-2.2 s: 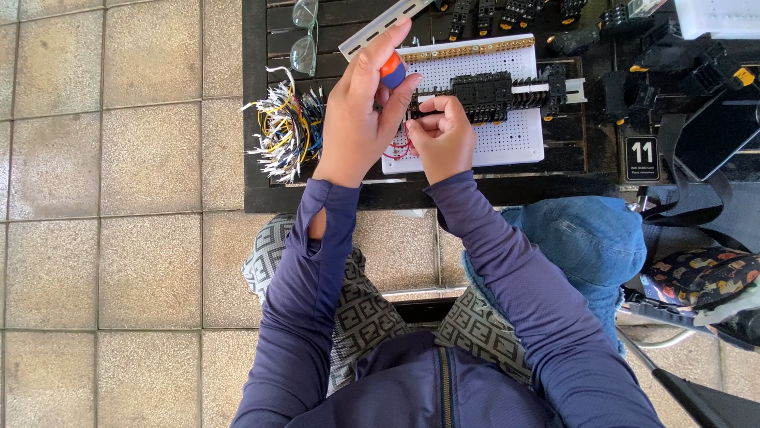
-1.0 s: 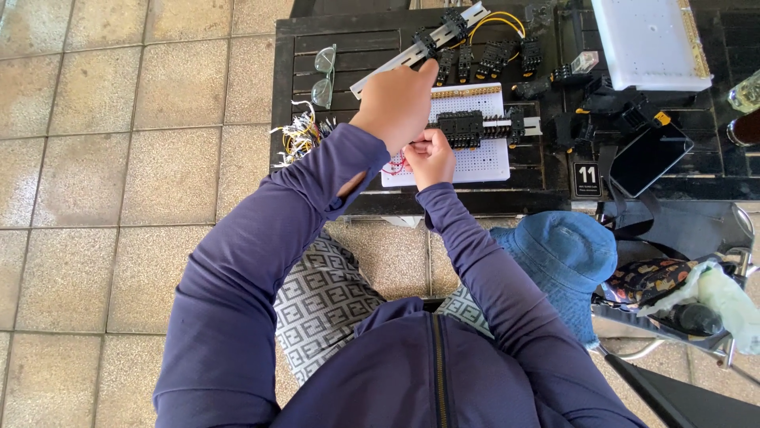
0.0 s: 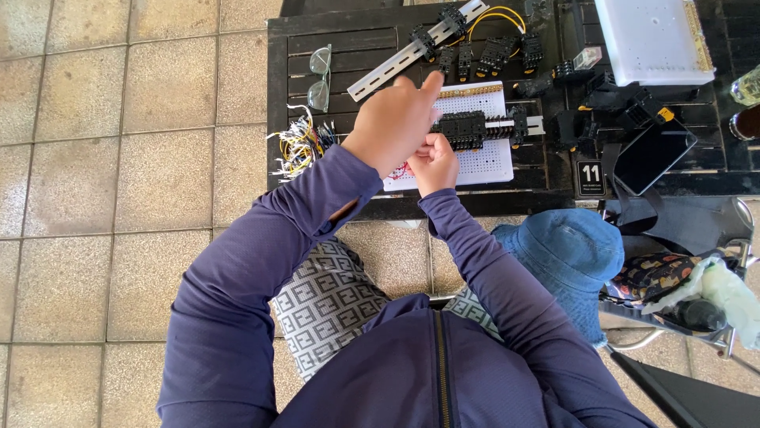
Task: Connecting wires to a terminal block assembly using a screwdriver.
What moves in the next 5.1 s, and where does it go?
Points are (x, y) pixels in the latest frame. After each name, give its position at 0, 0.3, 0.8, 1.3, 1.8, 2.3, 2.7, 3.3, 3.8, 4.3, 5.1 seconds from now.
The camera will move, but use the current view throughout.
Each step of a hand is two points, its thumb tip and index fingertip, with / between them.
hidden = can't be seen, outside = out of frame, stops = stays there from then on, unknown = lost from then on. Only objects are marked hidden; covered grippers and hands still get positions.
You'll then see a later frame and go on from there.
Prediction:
blue and orange screwdriver: hidden hidden hidden hidden hidden (334, 105) (267, 200) (273, 207) (278, 209) (281, 212) (338, 181)
short black wire: hidden hidden hidden hidden hidden hidden hidden hidden hidden (325, 140) (400, 168)
left hand: (438, 107)/(433, 78) (400, 121)/(457, 79) (407, 113)/(451, 63) (431, 120)/(434, 57) (398, 126)/(434, 109) (308, 115)/(313, 95) (247, 216)/(257, 204) (252, 226)/(263, 214) (258, 228)/(268, 216) (261, 230)/(271, 217) (329, 196)/(320, 183)
right hand: (407, 152)/(416, 145) (411, 155)/(416, 148) (408, 151)/(416, 149) (408, 151)/(416, 147) (407, 150)/(415, 146) (410, 152)/(414, 146) (375, 139)/(377, 135) (317, 145)/(332, 146) (323, 145)/(329, 145) (322, 144)/(328, 142) (421, 180)/(412, 176)

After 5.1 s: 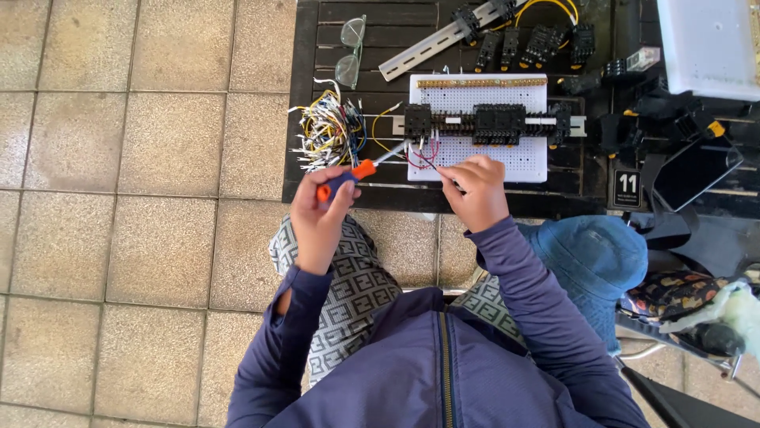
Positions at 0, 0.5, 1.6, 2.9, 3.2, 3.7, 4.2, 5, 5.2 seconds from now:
blue and orange screwdriver: (362, 170) (395, 145) (415, 124) (418, 116) (417, 116) (418, 116) (426, 109) (418, 119) (421, 120)
left hand: (352, 185)/(343, 171) (387, 147)/(380, 126) (416, 125)/(431, 90) (416, 125)/(436, 85) (418, 126)/(436, 86) (418, 125)/(436, 86) (425, 114)/(447, 83) (408, 113)/(413, 73) (431, 120)/(429, 83)
right hand: (446, 175)/(438, 170) (454, 173)/(447, 173) (432, 164)/(430, 166) (422, 161)/(419, 156) stops

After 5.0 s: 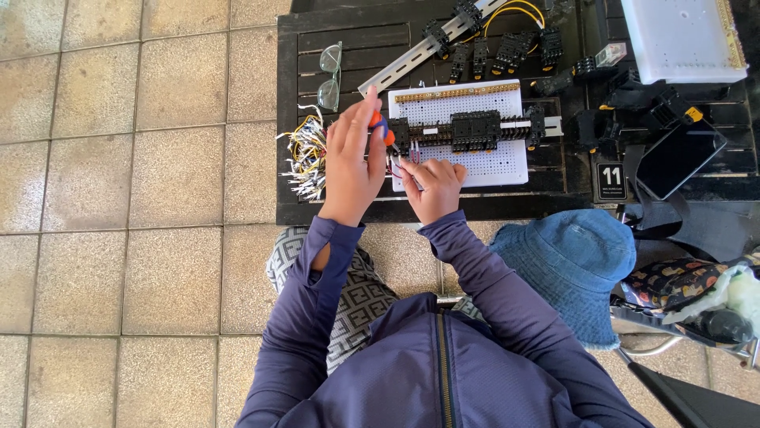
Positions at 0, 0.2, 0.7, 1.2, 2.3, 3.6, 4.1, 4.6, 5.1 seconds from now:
blue and orange screwdriver: (386, 134) (390, 134) (394, 135) (397, 134) (392, 135) (412, 122) hidden hidden hidden
short black wire: (401, 168) (402, 170) (404, 169) (403, 169) (424, 176) (421, 174) (427, 165) (415, 169) (411, 169)
left hand: (377, 129)/(375, 92) (400, 134)/(392, 100) (403, 132)/(404, 110) (393, 131)/(403, 105) (391, 124)/(398, 95) (416, 126)/(423, 91) (422, 133)/(439, 109) (419, 125)/(419, 103) (420, 125)/(422, 98)
right hand: (402, 169)/(402, 163) (401, 170)/(402, 164) (403, 171)/(402, 163) (403, 171)/(401, 162) (451, 174)/(449, 150) (428, 165)/(443, 163) (427, 165)/(433, 157) (424, 154)/(427, 147) (423, 150)/(426, 153)

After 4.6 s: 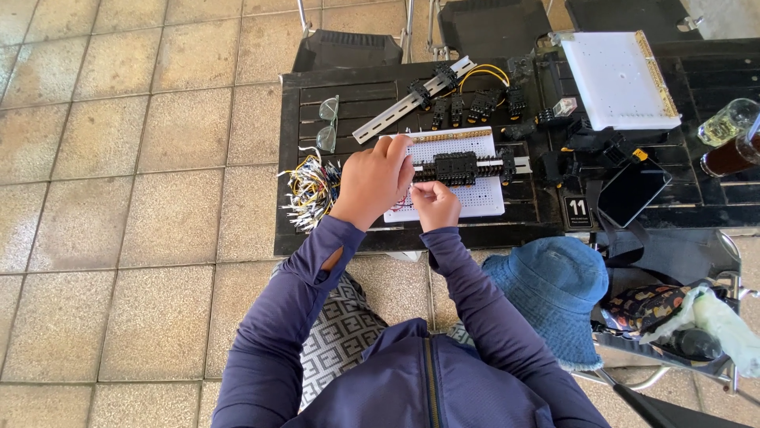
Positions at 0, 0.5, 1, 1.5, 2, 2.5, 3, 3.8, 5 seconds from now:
left hand: (407, 161)/(407, 143) (408, 162)/(410, 139) (411, 161)/(410, 136) (414, 158)/(409, 135) (410, 154)/(422, 124) (425, 155)/(426, 130) (422, 155)/(424, 133) (418, 152)/(422, 127) (414, 148)/(417, 118)
right hand: (412, 190)/(415, 184) (411, 187)/(414, 189) (410, 184)/(412, 187) (413, 185)/(415, 185) (414, 187)/(418, 181) (414, 186)/(418, 180) (413, 185)/(418, 181) (399, 203)/(416, 183) (400, 202)/(403, 201)

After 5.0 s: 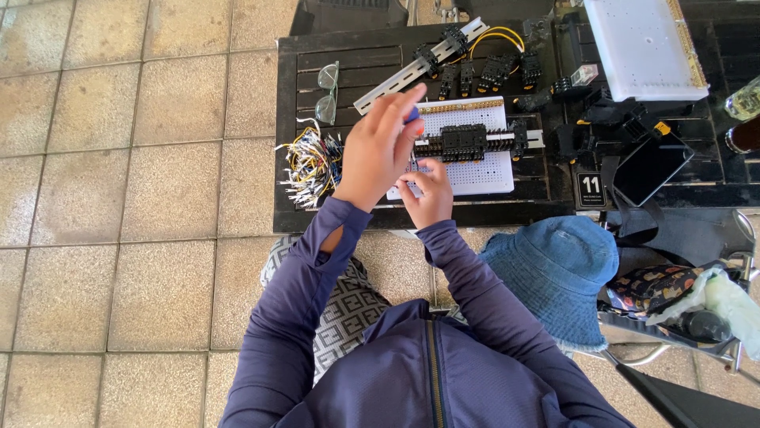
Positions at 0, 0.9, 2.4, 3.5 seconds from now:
blue and orange screwdriver: (412, 120) (297, 226) (314, 228) (346, 185)
short dark wire with white ends: hidden (326, 165) (386, 195) (393, 181)
left hand: (418, 121)/(421, 87) (259, 233)/(263, 226) (277, 229)/(277, 224) (325, 181)/(306, 170)
right hand: (402, 178)/(405, 178) (323, 179)/(327, 179) (405, 178)/(402, 183) (396, 175)/(398, 174)

